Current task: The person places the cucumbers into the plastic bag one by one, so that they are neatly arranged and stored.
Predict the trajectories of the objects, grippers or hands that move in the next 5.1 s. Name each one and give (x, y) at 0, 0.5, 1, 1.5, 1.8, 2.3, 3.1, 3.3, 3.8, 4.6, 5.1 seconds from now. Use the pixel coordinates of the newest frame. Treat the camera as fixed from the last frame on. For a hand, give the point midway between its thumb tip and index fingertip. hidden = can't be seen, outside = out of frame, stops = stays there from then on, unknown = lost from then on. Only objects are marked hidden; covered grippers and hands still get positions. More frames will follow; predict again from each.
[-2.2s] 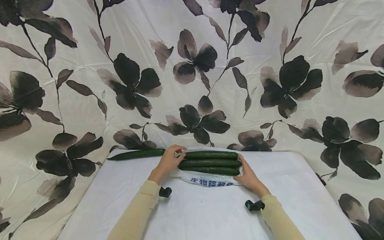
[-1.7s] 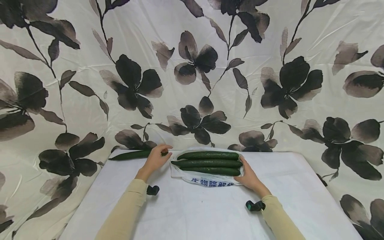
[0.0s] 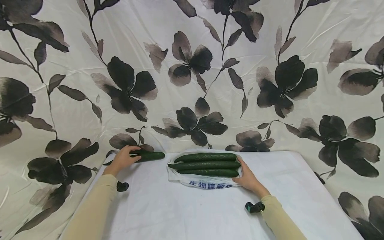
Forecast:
long dark green cucumber: (135, 157) (135, 158) (135, 160) (136, 165) (136, 166) (137, 165) (145, 158) (149, 158) (160, 155) (179, 153) (185, 154)
left hand: (136, 152) (134, 155) (133, 158) (136, 161) (137, 162) (136, 161) (146, 155) (150, 155) (161, 153) (177, 152) (184, 152)

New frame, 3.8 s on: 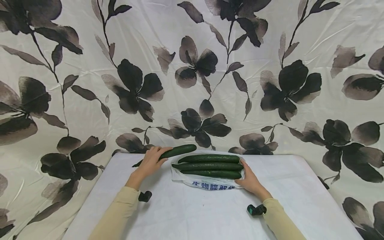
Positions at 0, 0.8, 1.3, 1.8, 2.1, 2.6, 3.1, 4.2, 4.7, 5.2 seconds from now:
long dark green cucumber: (165, 155) (183, 153) (189, 154) (194, 154) (198, 155) (203, 155) (207, 157) (210, 159) stops
left hand: (165, 153) (182, 152) (188, 152) (194, 153) (197, 153) (202, 154) (206, 156) (211, 158) (209, 158) (203, 157)

